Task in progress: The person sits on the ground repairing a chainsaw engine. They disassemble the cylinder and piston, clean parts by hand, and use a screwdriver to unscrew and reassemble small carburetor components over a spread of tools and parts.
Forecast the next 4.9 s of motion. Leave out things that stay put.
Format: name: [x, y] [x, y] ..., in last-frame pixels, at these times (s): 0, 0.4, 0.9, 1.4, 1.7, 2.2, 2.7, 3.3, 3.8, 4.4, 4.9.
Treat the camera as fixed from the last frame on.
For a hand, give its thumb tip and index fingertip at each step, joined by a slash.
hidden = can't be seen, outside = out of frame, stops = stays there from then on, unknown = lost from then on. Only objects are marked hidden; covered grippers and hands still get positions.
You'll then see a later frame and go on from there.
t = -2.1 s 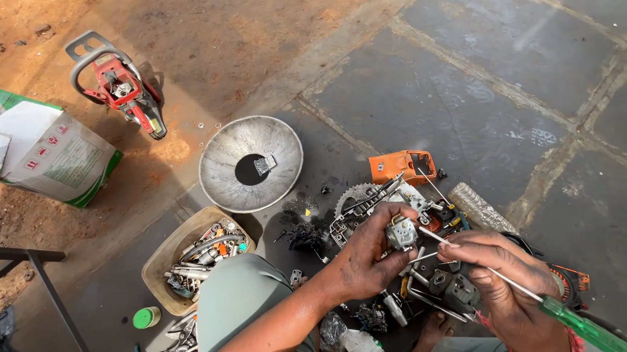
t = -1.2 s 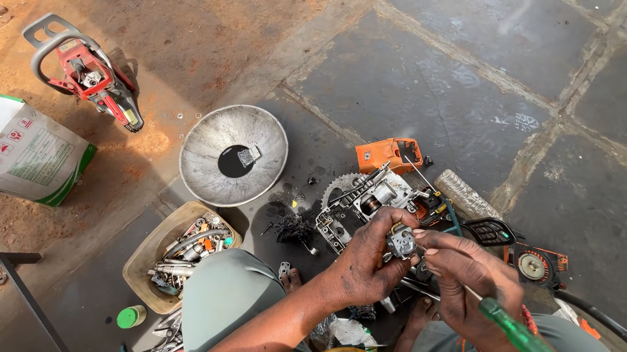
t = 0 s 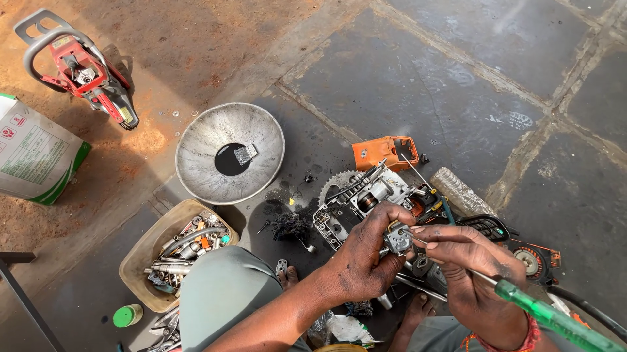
green-handled screwdriver: [502, 286] [517, 246] [526, 250] [518, 233] [517, 260] [534, 216] [465, 286] [545, 246] [547, 241] [529, 267] [487, 294]
small metal carburetor: [399, 240] [400, 241] [400, 240] [401, 243] [400, 243] [400, 245] [397, 248] [393, 253] [393, 250] [392, 247] [396, 245]
left hand: [411, 256]/[413, 217] [410, 256]/[414, 220] [411, 255]/[415, 218] [402, 257]/[418, 223] [405, 256]/[415, 222] [395, 257]/[418, 224] [378, 247]/[404, 215] [412, 270]/[409, 237] [440, 329]/[452, 292] [407, 270]/[406, 230] [408, 264]/[410, 224]
right hand: [435, 250]/[431, 244] [447, 245]/[443, 238] [455, 245]/[448, 241] [452, 241]/[444, 236] [446, 248]/[438, 244] [479, 241]/[473, 238] [422, 256]/[407, 243] [507, 233]/[494, 222] [501, 223]/[487, 214] [461, 257]/[469, 244] [430, 257]/[442, 247]

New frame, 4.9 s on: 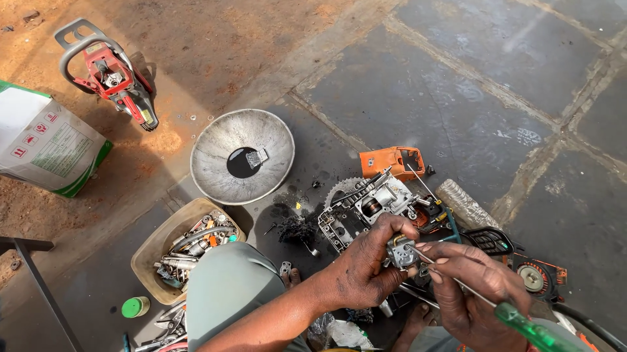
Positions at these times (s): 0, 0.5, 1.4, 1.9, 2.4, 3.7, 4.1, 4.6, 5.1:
green-handled screwdriver: [493, 306] [509, 245] [543, 224] [417, 218] [424, 217] [469, 213] [467, 212] [470, 218] [483, 219]
small metal carburetor: [403, 253] [400, 256] [402, 251] hidden hidden [386, 236] [406, 271] [421, 285] [439, 302]
left hand: [415, 273]/[417, 233] [413, 278]/[418, 242] [413, 273]/[413, 233] [386, 248]/[405, 210] [378, 238]/[401, 204] [397, 260]/[397, 218] [420, 303]/[419, 257] outside/[471, 318] [456, 332]/[458, 275]
right hand: [436, 266]/[448, 257] [445, 248]/[445, 239] [492, 232]/[488, 216] [415, 222]/[402, 216] [421, 217]/[399, 214] [443, 224]/[435, 213] [442, 223]/[433, 210] [444, 229]/[434, 218] [454, 231]/[446, 219]

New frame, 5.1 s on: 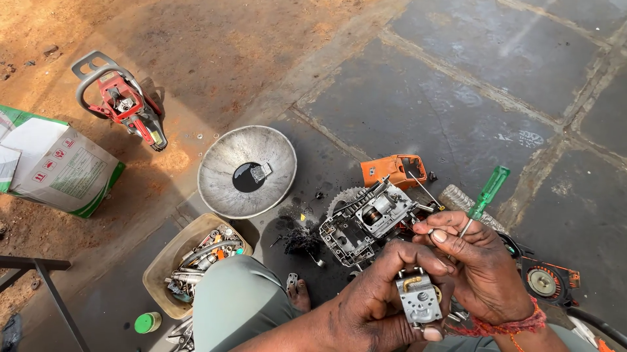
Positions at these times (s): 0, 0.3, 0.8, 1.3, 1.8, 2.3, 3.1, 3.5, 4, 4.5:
green-handled screwdriver: [469, 221] [471, 230] [472, 276] [459, 290] [484, 275] [487, 247] [466, 284] [465, 287] [417, 305] [465, 283]
small metal carburetor: [419, 299] [381, 233] [383, 262] [380, 261] [383, 255] [381, 254] [384, 255] [386, 258] [384, 254] [378, 254]
tiny metal carburetor piece: hidden [426, 235] [424, 239] [421, 243] [418, 247] [417, 241] [414, 247] [417, 249] [406, 258] [412, 252]
left hand: [435, 327]/[436, 272] [405, 259]/[395, 218] [401, 233]/[404, 238] [406, 244]/[410, 245] [411, 250]/[415, 252] [407, 245]/[412, 249] [408, 247]/[408, 245] [413, 252]/[412, 250] [406, 247]/[402, 248] [400, 249]/[400, 248]
right hand: [443, 233]/[435, 222] [442, 236]/[434, 222] [431, 246]/[428, 222] [422, 251]/[434, 210] [428, 252]/[424, 242] [428, 246]/[421, 242] [420, 256]/[420, 248] [423, 256]/[424, 252] [413, 260]/[414, 251] [421, 263]/[424, 265]

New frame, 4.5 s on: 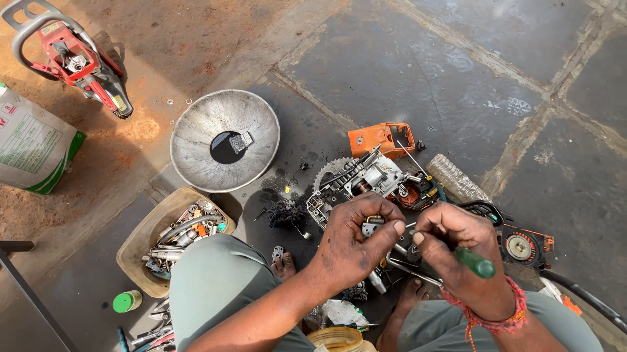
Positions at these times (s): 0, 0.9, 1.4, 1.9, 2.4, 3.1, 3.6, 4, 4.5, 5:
green-handled screwdriver: [464, 257] [473, 242] [467, 248] [462, 255] [465, 270] [469, 251] [463, 259] [454, 251] [455, 257] [456, 265]
small metal carburetor: [373, 229] [382, 228] [380, 224] [379, 224] [398, 237] [405, 240] [402, 241] [400, 244] [396, 242] [393, 238]
tiny metal carburetor piece: [409, 226] [415, 218] [418, 214] [416, 224] [418, 235] hidden hidden hidden hidden hidden
left hand: [398, 224]/[397, 222] [401, 223]/[399, 218] [409, 221]/[409, 226] [408, 222]/[408, 227] [415, 259]/[412, 215] [404, 265]/[411, 210] [404, 264]/[412, 208] [404, 265]/[412, 211] [395, 266]/[408, 212] [399, 253]/[409, 213]
right hand: [418, 237]/[421, 238] [421, 228]/[420, 210] [427, 218]/[426, 209] [426, 225]/[426, 221] [425, 233]/[431, 233] [420, 237]/[425, 228] [416, 240]/[420, 236] [414, 245]/[417, 243] [411, 246]/[411, 240] [410, 250]/[407, 242]

